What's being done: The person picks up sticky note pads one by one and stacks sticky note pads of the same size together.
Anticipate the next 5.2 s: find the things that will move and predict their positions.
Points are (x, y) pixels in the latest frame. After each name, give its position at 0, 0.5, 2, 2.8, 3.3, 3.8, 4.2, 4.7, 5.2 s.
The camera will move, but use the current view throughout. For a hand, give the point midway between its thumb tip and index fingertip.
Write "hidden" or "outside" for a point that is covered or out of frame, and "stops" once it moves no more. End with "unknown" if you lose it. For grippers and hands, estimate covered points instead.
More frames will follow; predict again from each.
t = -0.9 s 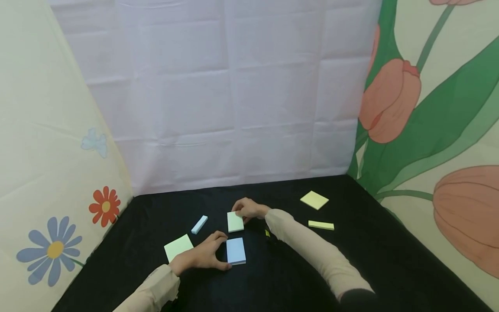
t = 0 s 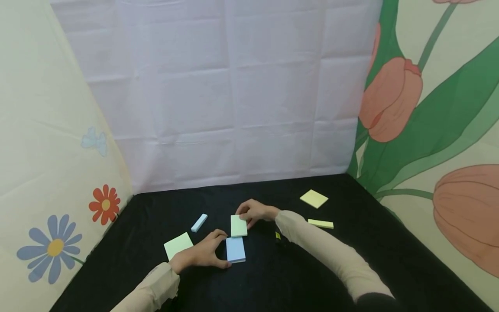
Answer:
green rectangular sticky note pad: (239, 225) (236, 231) (235, 247) stops
right hand: (248, 218) (245, 223) (245, 238) (245, 239) (244, 238) (245, 236) (249, 235) (252, 231) (259, 230)

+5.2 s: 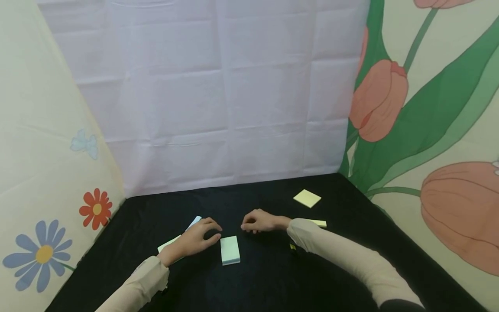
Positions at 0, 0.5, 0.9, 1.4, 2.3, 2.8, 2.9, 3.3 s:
left hand: (232, 234) (228, 231) (227, 229) (223, 226) (218, 225) (216, 225) (214, 225) (211, 224)
right hand: (253, 230) (257, 230) (260, 230) (269, 228) (285, 224) (293, 224) (294, 224) (300, 224)

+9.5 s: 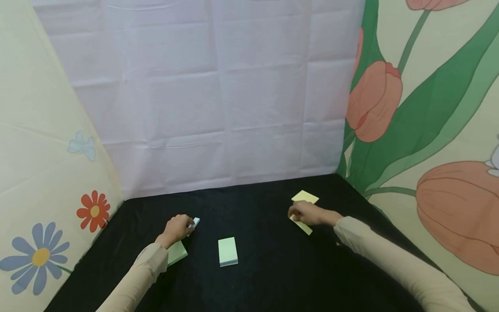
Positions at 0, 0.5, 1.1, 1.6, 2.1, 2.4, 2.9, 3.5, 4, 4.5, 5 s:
narrow yellow sticky note pad: (302, 224) (293, 227) (284, 231) (277, 234) (270, 237) (267, 240) (263, 241) (258, 243) (254, 245) stops
right hand: (301, 218) (293, 221) (286, 225) (280, 227) (273, 231) (271, 233) (266, 234) (262, 237) stops

